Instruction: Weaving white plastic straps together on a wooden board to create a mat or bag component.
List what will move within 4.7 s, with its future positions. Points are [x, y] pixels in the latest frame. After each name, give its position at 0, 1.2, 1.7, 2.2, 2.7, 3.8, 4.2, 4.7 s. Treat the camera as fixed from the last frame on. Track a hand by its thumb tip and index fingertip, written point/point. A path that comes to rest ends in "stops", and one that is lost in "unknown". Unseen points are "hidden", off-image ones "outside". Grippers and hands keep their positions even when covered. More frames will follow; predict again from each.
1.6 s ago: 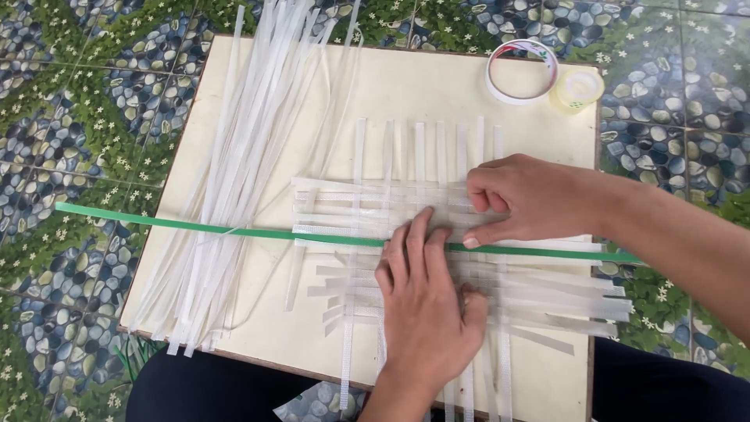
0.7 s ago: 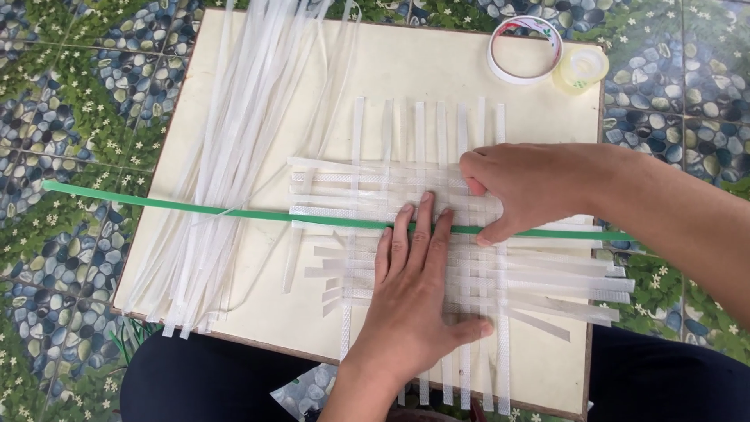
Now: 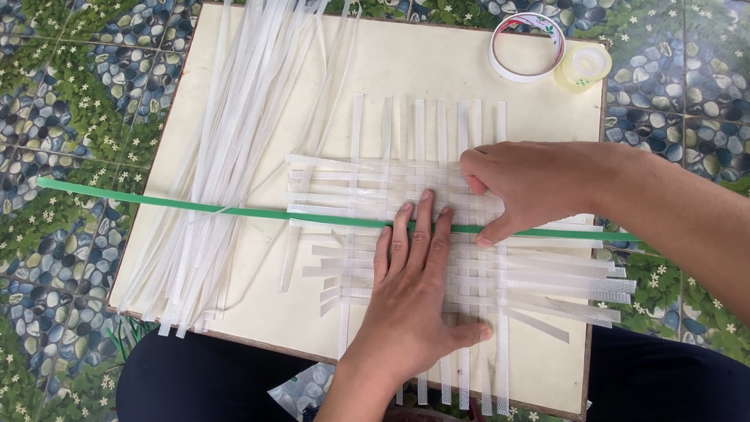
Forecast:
woven mat of white straps with a green strap: [434, 227] [419, 251] [421, 260] [424, 252] [437, 242] [450, 231] [446, 221] [447, 235]
left hand: [491, 332]/[448, 209] outside/[415, 376] outside/[435, 364] [458, 418]/[445, 361] [422, 380]/[426, 363] [439, 272]/[394, 220] [431, 276]/[394, 219] [415, 284]/[398, 224]
right hand: [484, 247]/[490, 199] [627, 418]/[611, 378] [470, 407]/[471, 350] [475, 404]/[484, 339] [440, 413]/[456, 338] [461, 307]/[471, 239] [456, 308]/[466, 241] [464, 302]/[467, 244]

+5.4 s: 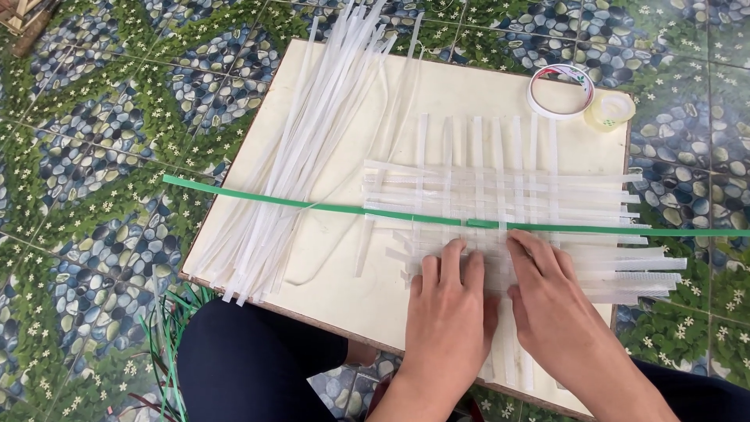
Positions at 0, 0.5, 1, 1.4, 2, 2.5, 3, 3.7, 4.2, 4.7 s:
left hand: [484, 297]/[476, 258] [494, 274]/[483, 227] [482, 264]/[488, 228] [475, 265]/[492, 228] [484, 339]/[491, 300] [513, 396]/[509, 322] [523, 401]/[532, 331] [517, 404]/[533, 332] [521, 394]/[535, 334] [515, 397]/[533, 334]
right hand: [515, 291]/[506, 244] [519, 288]/[505, 249] [516, 289]/[505, 248] [515, 290]/[505, 250] [532, 361]/[519, 307] [521, 387]/[523, 351] [532, 391]/[532, 353] [532, 398]/[536, 354] stops

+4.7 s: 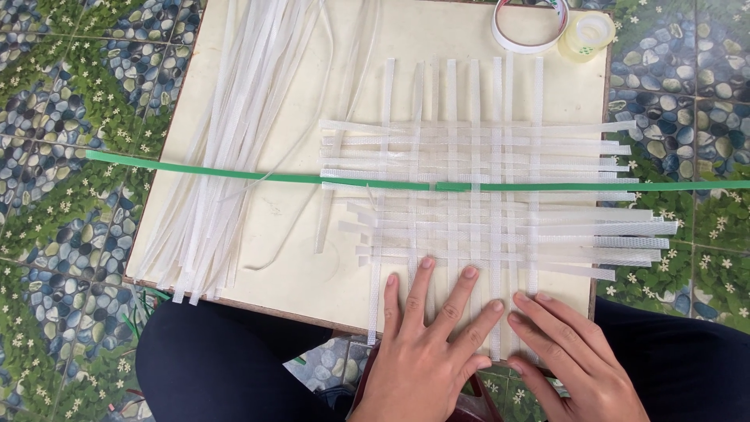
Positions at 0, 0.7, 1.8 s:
left hand: [491, 363]/[504, 300] [487, 354]/[494, 298] [445, 363]/[460, 319]
right hand: [509, 363]/[510, 316] [505, 351]/[506, 307] [501, 347]/[502, 314]

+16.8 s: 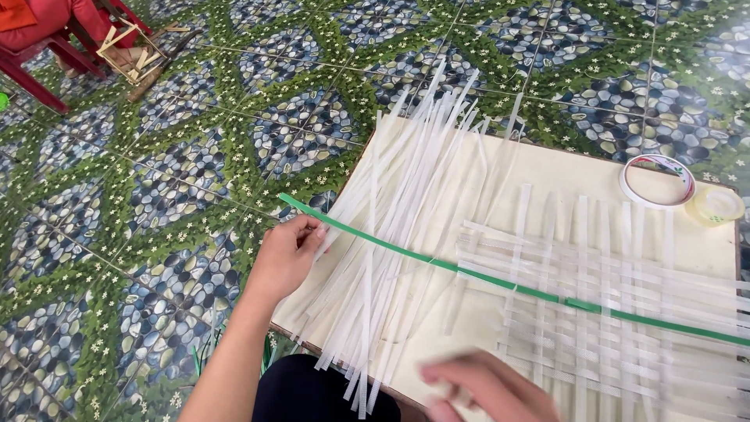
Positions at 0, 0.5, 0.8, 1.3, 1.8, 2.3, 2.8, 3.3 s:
single white plastic strap: [349, 209] [339, 199] [335, 195] [332, 200] [335, 203] [342, 210] [349, 212] [356, 223]
left hand: [324, 233]/[328, 238] [311, 230]/[316, 242] [303, 226]/[303, 244] [303, 226]/[303, 242] [301, 234]/[311, 250] [298, 239]/[320, 250] [321, 252]/[327, 252] [336, 281]/[321, 274]
right hand: [434, 391]/[427, 382] [316, 296]/[307, 256] [320, 294]/[328, 292] [320, 306]/[328, 300] [349, 222]/[341, 224] [351, 194]/[348, 209] [357, 190]/[357, 205] [359, 229]/[353, 242]

